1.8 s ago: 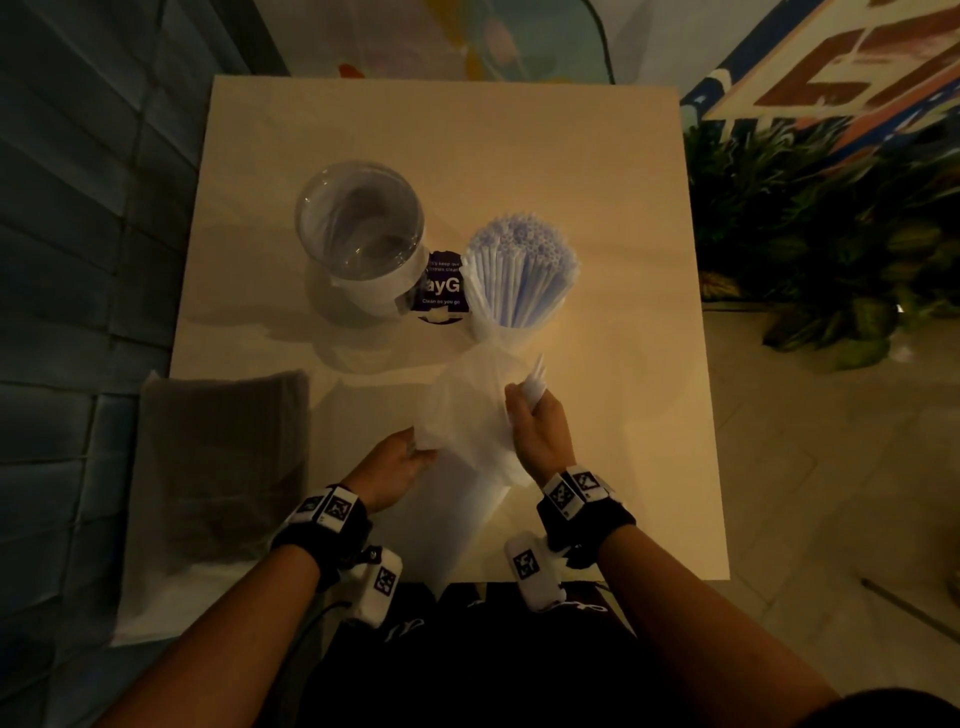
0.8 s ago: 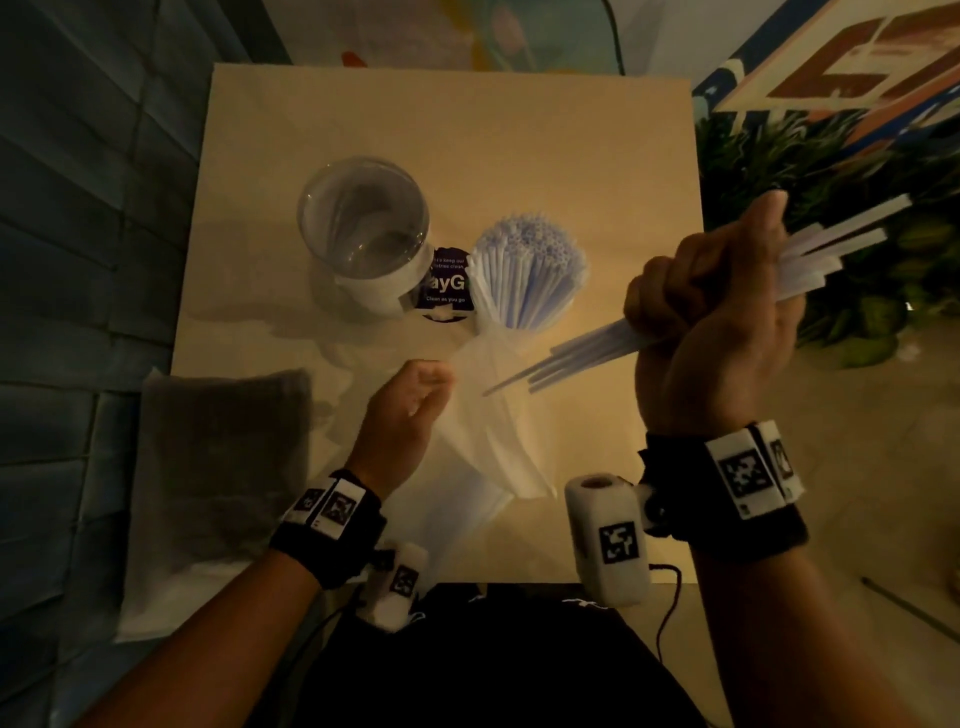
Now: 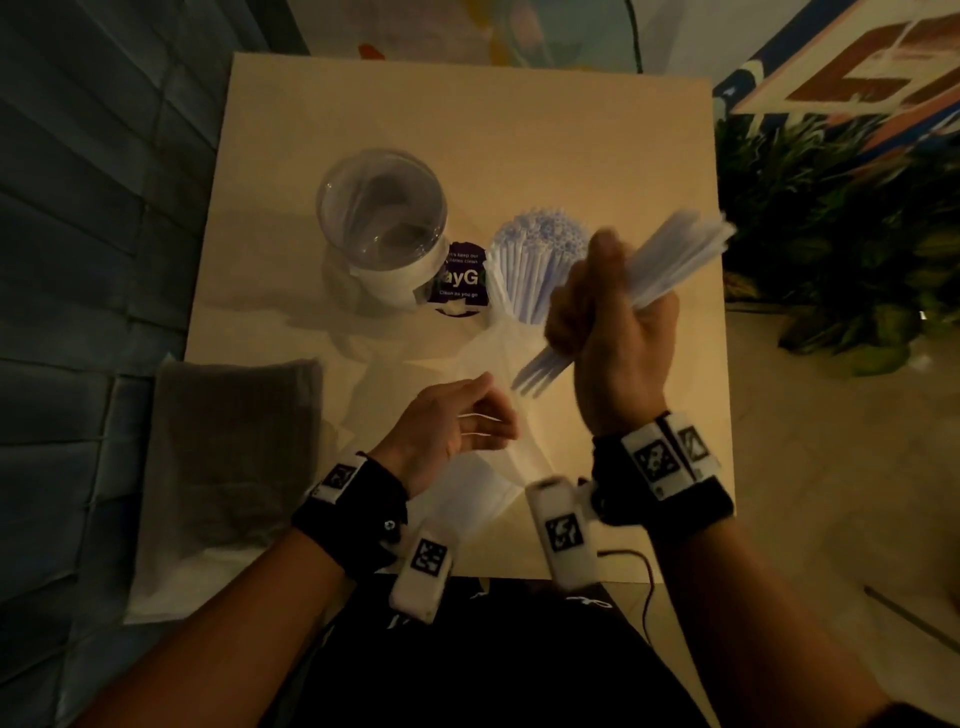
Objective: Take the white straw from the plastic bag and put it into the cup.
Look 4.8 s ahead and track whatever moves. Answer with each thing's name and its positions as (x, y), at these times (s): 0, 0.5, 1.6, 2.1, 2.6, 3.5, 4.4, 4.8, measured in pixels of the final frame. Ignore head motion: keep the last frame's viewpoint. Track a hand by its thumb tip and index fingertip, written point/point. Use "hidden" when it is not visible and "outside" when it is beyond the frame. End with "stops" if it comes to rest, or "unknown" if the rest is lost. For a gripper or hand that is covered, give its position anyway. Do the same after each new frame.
translucent plastic bag for white straws: (465, 473) (465, 473) (496, 453) (479, 453) (465, 454) (463, 444) (470, 448) (473, 445)
bunch of white straws: hidden hidden hidden hidden hidden (555, 388) (635, 357) (600, 334)
left hand: (488, 374)/(507, 404) (401, 442)/(392, 410) (488, 453)/(505, 413) unknown
right hand: (585, 247)/(584, 297) (581, 165)/(583, 191) unknown

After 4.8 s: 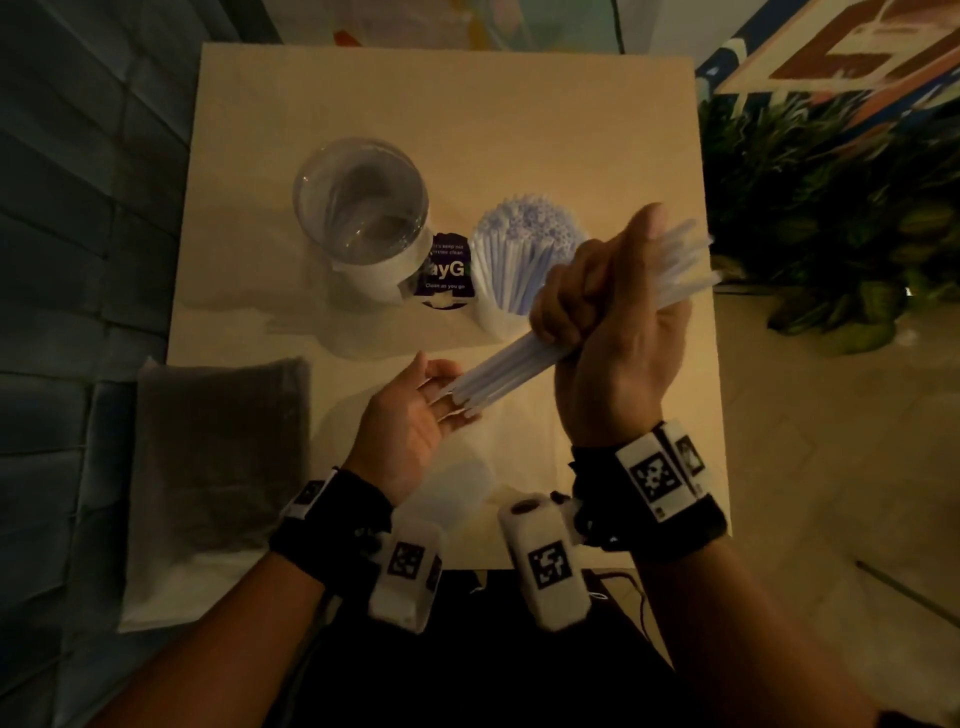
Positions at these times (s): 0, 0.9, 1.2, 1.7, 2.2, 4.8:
translucent plastic bag for white straws: (462, 450) (462, 450) (462, 450) (462, 450) (476, 449) (446, 432)
bunch of white straws: (585, 323) (579, 298) (591, 223) hidden hidden hidden
left hand: (427, 358)/(453, 374) (467, 399)/(456, 428) (412, 409)/(402, 442) (429, 415)/(416, 381) (470, 419)/(472, 412) (392, 441)/(401, 465)
right hand: (633, 219)/(596, 296) (549, 227)/(547, 284) (574, 156)/(569, 203) (633, 264)/(629, 286) (507, 446)/(507, 434) unknown

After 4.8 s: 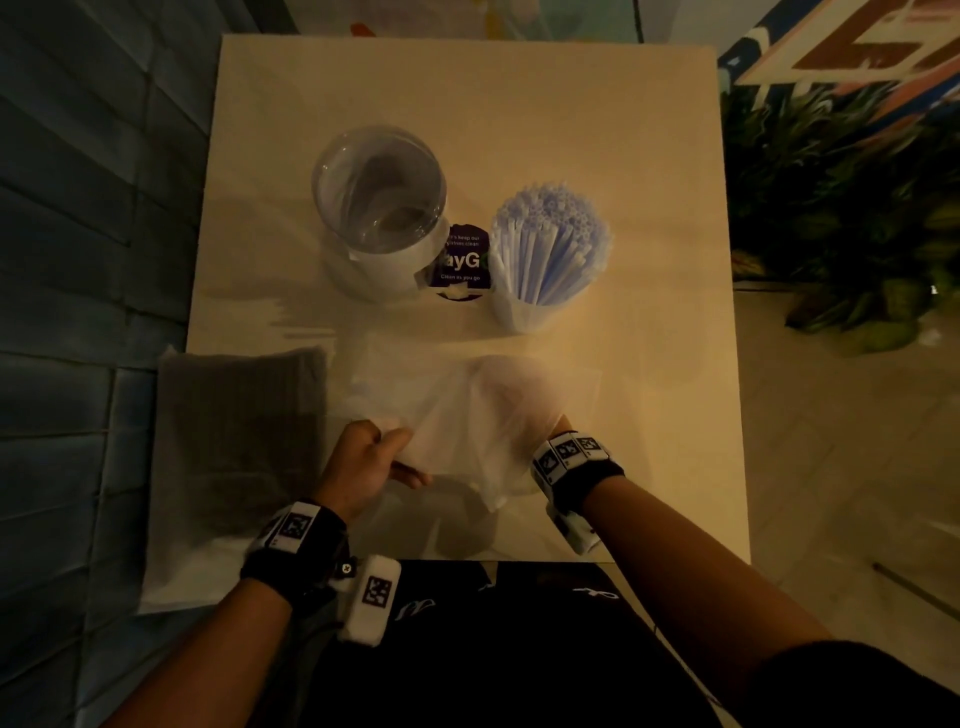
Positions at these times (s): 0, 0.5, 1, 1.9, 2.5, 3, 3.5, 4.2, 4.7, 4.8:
translucent plastic bag for white straws: (462, 420) (456, 434) (463, 443) (467, 421) (445, 400) (494, 403) stops
bunch of white straws: hidden hidden (486, 438) (493, 440) (601, 476) (528, 397) (321, 368) (307, 316) (493, 345) (519, 339)
left hand: (407, 430)/(416, 454) (408, 457)/(418, 465) (404, 462)/(406, 462) (399, 442)/(405, 442) (380, 435)/(374, 426) (408, 444)/(398, 484) (365, 330)/(358, 343) (373, 269)/(350, 324) (508, 407)/(499, 370) (475, 355)/(494, 379)

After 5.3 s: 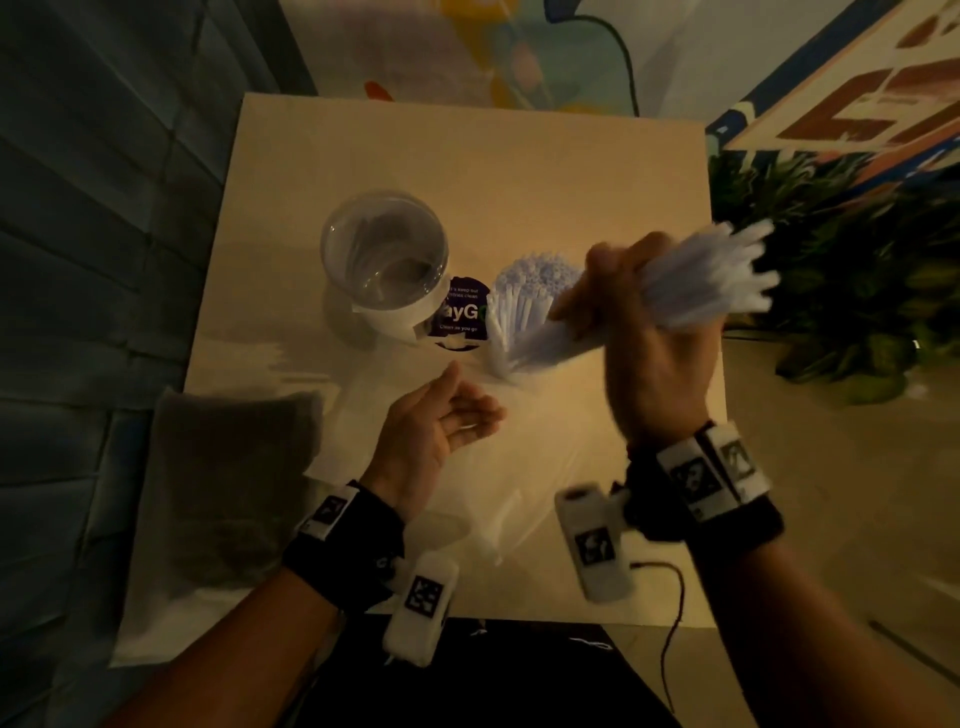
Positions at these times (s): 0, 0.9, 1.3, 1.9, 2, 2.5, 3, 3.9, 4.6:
left hand: (454, 365)/(478, 392) (552, 379)/(497, 303) (556, 359)/(515, 282) (584, 334)/(540, 261) (575, 344)/(540, 261) (542, 365)/(500, 264) (544, 348)/(524, 274) (544, 354)/(527, 273) (539, 358)/(509, 266)
right hand: (592, 252)/(593, 283) (583, 347)/(629, 277) (545, 353)/(579, 278) (526, 336)/(560, 260) (521, 338)/(555, 265) (539, 347)/(592, 249) (523, 353)/(543, 271) (527, 357)/(552, 277) (538, 353)/(571, 270)

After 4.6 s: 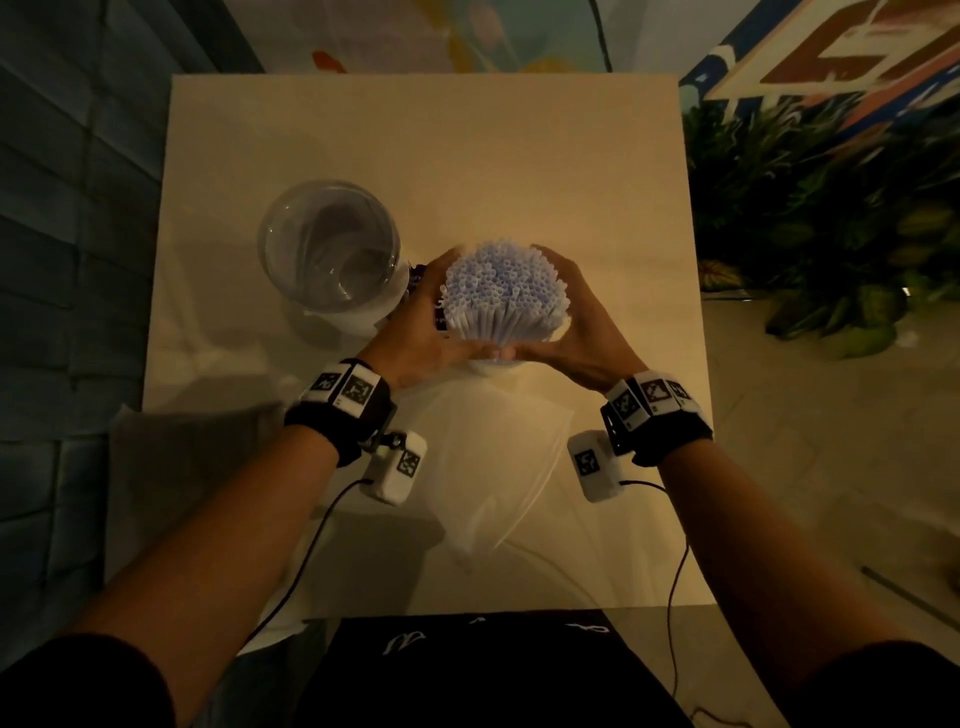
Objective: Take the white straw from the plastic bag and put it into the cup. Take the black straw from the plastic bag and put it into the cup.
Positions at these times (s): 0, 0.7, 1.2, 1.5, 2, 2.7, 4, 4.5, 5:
translucent plastic bag for white straws: (462, 444) (419, 464) (487, 486) (576, 502) (603, 508) stops
plastic bag of black straws: (183, 492) hidden hidden hidden hidden (209, 537) (220, 531) (251, 544) (240, 543)
left hand: (503, 353)/(466, 254) (355, 475)/(342, 466) (409, 522)/(386, 540) (446, 524)/(440, 545) (456, 495)/(463, 511) (230, 539)/(179, 499) (325, 461)/(324, 405) (339, 450)/(339, 413) (332, 426)/(336, 433)
right hand: (500, 349)/(532, 254) (435, 514)/(438, 426) (516, 541)/(518, 452) (445, 515)/(447, 428) (500, 544)/(509, 447) (396, 534)/(402, 500) (386, 463)/(400, 476) (379, 438)/(373, 453) (356, 456)/(357, 465)

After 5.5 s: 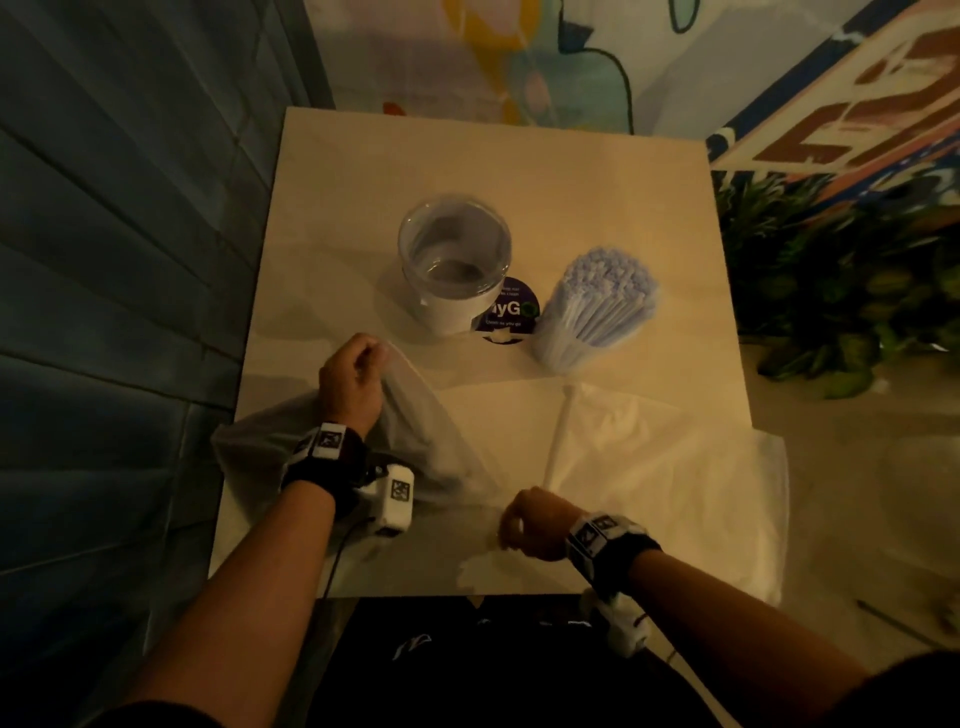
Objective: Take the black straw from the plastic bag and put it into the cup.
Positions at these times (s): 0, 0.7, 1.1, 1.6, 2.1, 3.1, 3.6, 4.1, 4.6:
plastic bag of black straws: (367, 462) (367, 485) (369, 495) (369, 495) (362, 505) (359, 511) stops
empty clear plastic cup: (454, 263) (456, 261) (480, 315) (485, 330) stops
bunch of black straws: hidden hidden hidden hidden hidden hidden (449, 504) (470, 500) (491, 490)
left hand: (382, 346)/(385, 358) (425, 417)/(426, 399) (405, 482)/(405, 449) (410, 543)/(382, 446) (413, 538)/(379, 447) (408, 555)/(373, 455) stops
right hand: (510, 529)/(510, 544) (454, 297)/(456, 277) (480, 363)/(483, 357) (475, 488)/(486, 475) (470, 489)/(469, 500) (468, 497)/(472, 493) (472, 502)/(472, 494) (452, 506)/(454, 516) (485, 467)/(482, 476)

